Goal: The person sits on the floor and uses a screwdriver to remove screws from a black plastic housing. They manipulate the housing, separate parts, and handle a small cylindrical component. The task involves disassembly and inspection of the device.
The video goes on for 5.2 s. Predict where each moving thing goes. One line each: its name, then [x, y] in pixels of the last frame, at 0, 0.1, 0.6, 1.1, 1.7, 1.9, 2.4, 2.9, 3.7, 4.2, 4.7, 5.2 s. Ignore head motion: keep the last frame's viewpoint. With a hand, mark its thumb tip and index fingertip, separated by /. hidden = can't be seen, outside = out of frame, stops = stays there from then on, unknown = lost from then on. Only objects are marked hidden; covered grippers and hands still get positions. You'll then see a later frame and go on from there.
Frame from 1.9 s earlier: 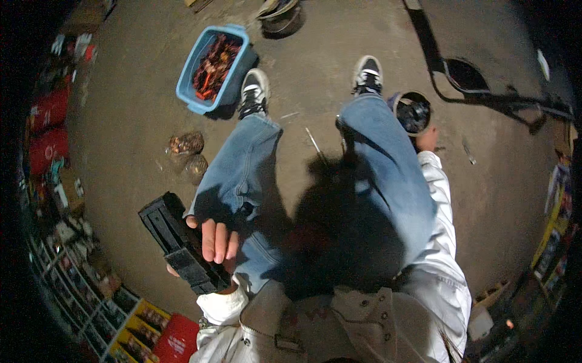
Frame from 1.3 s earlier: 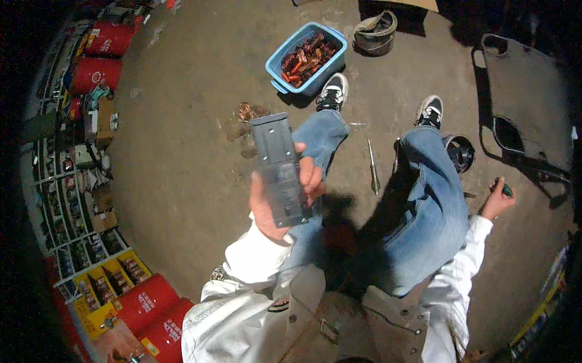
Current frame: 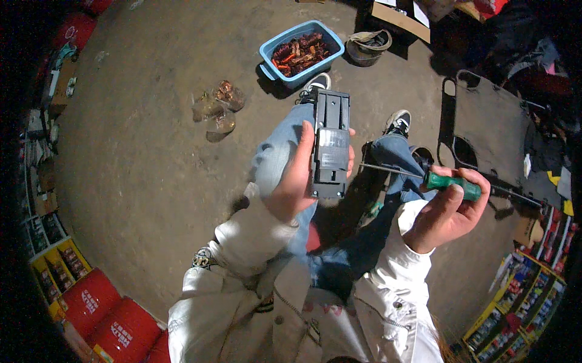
black plastic switch housing: [331, 143] [330, 142] [333, 140] [303, 135] [312, 118] [348, 92] [339, 79] [339, 74] [362, 92] [366, 107] [359, 125] [351, 130]
green-handled screwdriver: [433, 181] [431, 186] [402, 201] [346, 156] hidden hidden hidden hidden hidden hidden hidden hidden
large gray-handled screwdriver: [346, 165] [346, 165] [346, 165] [346, 165] [346, 165] [346, 165] [346, 165] [346, 165] [406, 152] [476, 139] [458, 147] [454, 147]
left hand: [302, 121]/[351, 132] [302, 121]/[351, 132] [305, 121]/[349, 127] [270, 113]/[324, 116] [279, 97]/[327, 102] [313, 68]/[364, 79] [305, 59]/[347, 66] [303, 47]/[359, 56] [328, 59]/[382, 79] [336, 77]/[387, 96] [339, 91]/[376, 122] [327, 95]/[372, 126]
right hand: [456, 184]/[464, 172] [455, 187]/[464, 176] [401, 204]/[432, 187] [345, 142]/[353, 153] [339, 179]/[348, 180] [335, 178]/[347, 177] [335, 187]/[348, 183] [339, 185]/[346, 185] [383, 134]/[386, 133] [523, 175]/[510, 156] [512, 170]/[498, 156] [509, 167]/[495, 154]

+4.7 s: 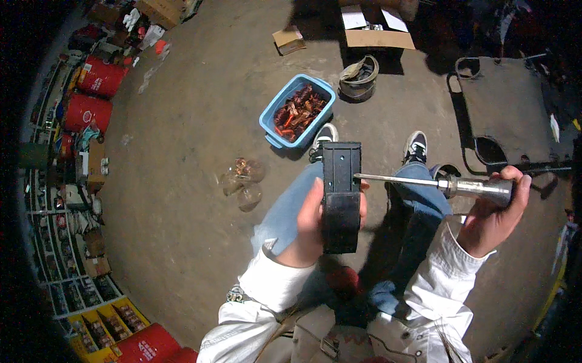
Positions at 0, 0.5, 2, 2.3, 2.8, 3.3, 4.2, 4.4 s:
large gray-handled screwdriver: [452, 186] [448, 186] [451, 197] [462, 202] [435, 229] [479, 208] [477, 186] [471, 184]
left hand: [309, 174]/[362, 184] [303, 178]/[358, 190] [316, 180]/[356, 187] [326, 177]/[356, 185] [312, 175]/[354, 184] [313, 175]/[359, 190] [314, 177]/[350, 181] [312, 175]/[351, 184]
right hand: [527, 183]/[507, 171] [523, 179]/[503, 170] [525, 187]/[500, 182] [519, 164]/[494, 164] [500, 147]/[471, 155] [506, 157]/[505, 113] [472, 137]/[497, 129] [474, 137]/[485, 125]

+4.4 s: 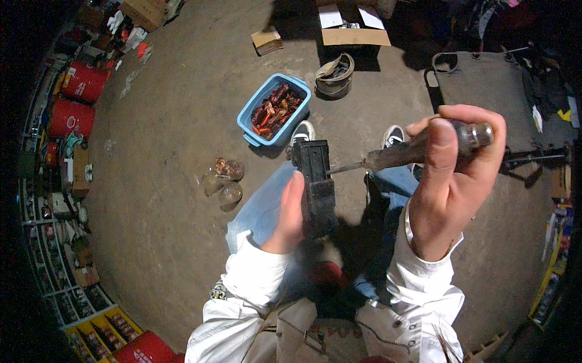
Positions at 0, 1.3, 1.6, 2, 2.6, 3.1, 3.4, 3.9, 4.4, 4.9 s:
black plastic switch housing: [316, 188] [337, 196] [340, 195] [337, 186] [318, 177] [320, 179] [321, 178] [321, 179] [322, 179] [305, 167]
large gray-handled screwdriver: [406, 154] [406, 162] [418, 162] [424, 158] [357, 175] [361, 167] [360, 166] [356, 167] [354, 169] [350, 179]
left hand: [286, 170]/[325, 178] [324, 171]/[349, 189] [319, 174]/[337, 190] [323, 175]/[332, 182] [312, 170]/[313, 157] [305, 177]/[315, 161] [303, 177]/[313, 159] [303, 176]/[313, 164] [300, 174]/[311, 165] [307, 171]/[312, 160]
right hand: [433, 121]/[447, 110] [487, 105]/[458, 143] [500, 112]/[472, 140] [508, 120]/[486, 142] [325, 182]/[328, 165] [328, 171]/[330, 165] [330, 170]/[332, 166] [325, 171]/[333, 167] [326, 176]/[329, 166] [322, 190]/[327, 157]

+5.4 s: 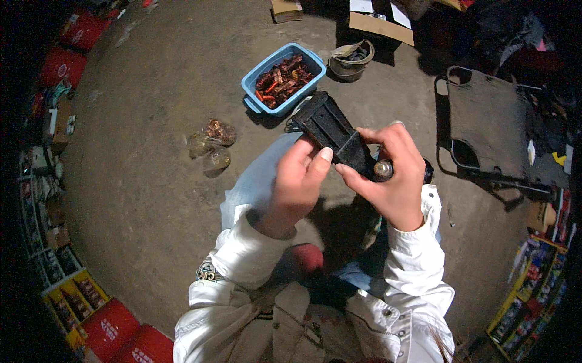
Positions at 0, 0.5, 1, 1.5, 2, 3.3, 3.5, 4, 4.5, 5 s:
black plastic switch housing: [336, 137] [336, 140] [335, 140] [330, 138] [342, 134] [288, 126] [275, 123] [286, 121] [311, 112] [352, 124]
green-handled screwdriver: hidden hidden [319, 194] [319, 194] [319, 194] [319, 194] [319, 194] [317, 178] [318, 142] [377, 113]
large gray-handled screwdriver: [382, 172] [381, 173] [375, 180] [369, 179] [372, 178] [335, 176] [323, 210] hidden hidden hidden
left hand: [327, 151]/[336, 133] [325, 150]/[334, 126] [321, 155]/[335, 124] [319, 155]/[332, 133] [334, 147]/[341, 124] [271, 122]/[289, 115] [252, 113]/[270, 105] [278, 132]/[300, 120] [308, 147]/[304, 110] [342, 164]/[312, 110]
right hand: [348, 167]/[364, 135] [347, 169]/[366, 139] [346, 172]/[365, 140] [343, 170]/[360, 137] [358, 138]/[352, 130] [325, 173]/[330, 175] [320, 204]/[323, 207] [311, 193]/[321, 187] [332, 141]/[338, 139] [400, 105]/[377, 97]

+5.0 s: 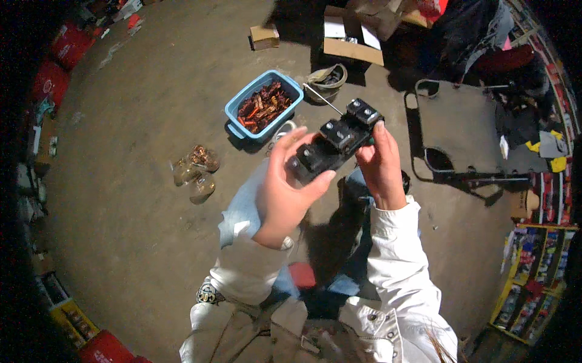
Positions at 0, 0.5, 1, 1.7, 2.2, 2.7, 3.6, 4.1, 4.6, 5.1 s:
black plastic switch housing: [336, 141] [313, 140] [277, 128] [276, 124] [280, 126] [283, 123] [289, 130] [297, 138] [296, 132] [283, 127]
green-handled screwdriver: [356, 130] [356, 150] [336, 162] [322, 159] [317, 170] [329, 165] [349, 164] [356, 168] [349, 162] [329, 159]
left hand: [331, 176]/[302, 130] [271, 144]/[286, 124] [235, 137]/[253, 125] [249, 136]/[255, 121] [262, 139]/[247, 123] [261, 137]/[255, 121] [283, 139]/[266, 123] [295, 143]/[278, 126] [302, 149]/[273, 121] [284, 144]/[256, 123]
right hand: [376, 121]/[355, 116] [361, 141]/[352, 135] [344, 180]/[340, 168] [331, 184]/[321, 159] [326, 167]/[320, 181] [327, 164]/[328, 168] [339, 167]/[354, 171] [345, 171]/[363, 180] [346, 161]/[351, 174] [326, 168]/[331, 157]

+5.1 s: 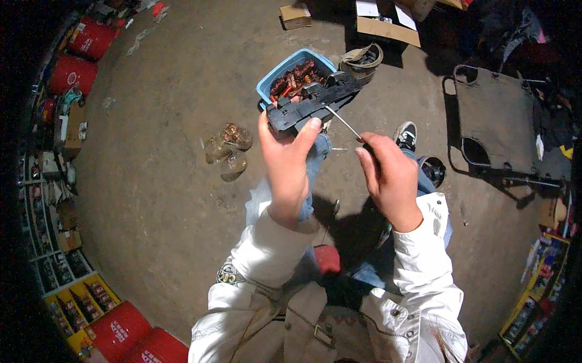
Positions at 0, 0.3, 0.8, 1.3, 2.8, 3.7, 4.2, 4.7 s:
black plastic switch housing: [315, 104] [309, 102] [329, 117] [340, 131] [337, 118] [308, 104] [354, 120] [377, 135]
green-handled screwdriver: [363, 142] [354, 143] [381, 145] [386, 155] [393, 151] [369, 146] [419, 112] [412, 126]
left hand: [315, 123]/[286, 101] [318, 123]/[282, 105] [327, 137]/[300, 107] [338, 151]/[317, 117] [325, 137]/[309, 109] [318, 133]/[278, 103] [351, 153]/[309, 118] [369, 167]/[344, 124]
right hand: [360, 151]/[366, 139] [347, 150]/[354, 134] [376, 150]/[375, 142] [387, 159]/[388, 155] [391, 157]/[389, 146] [367, 153]/[361, 140] [418, 119]/[403, 106] [419, 111]/[410, 129]

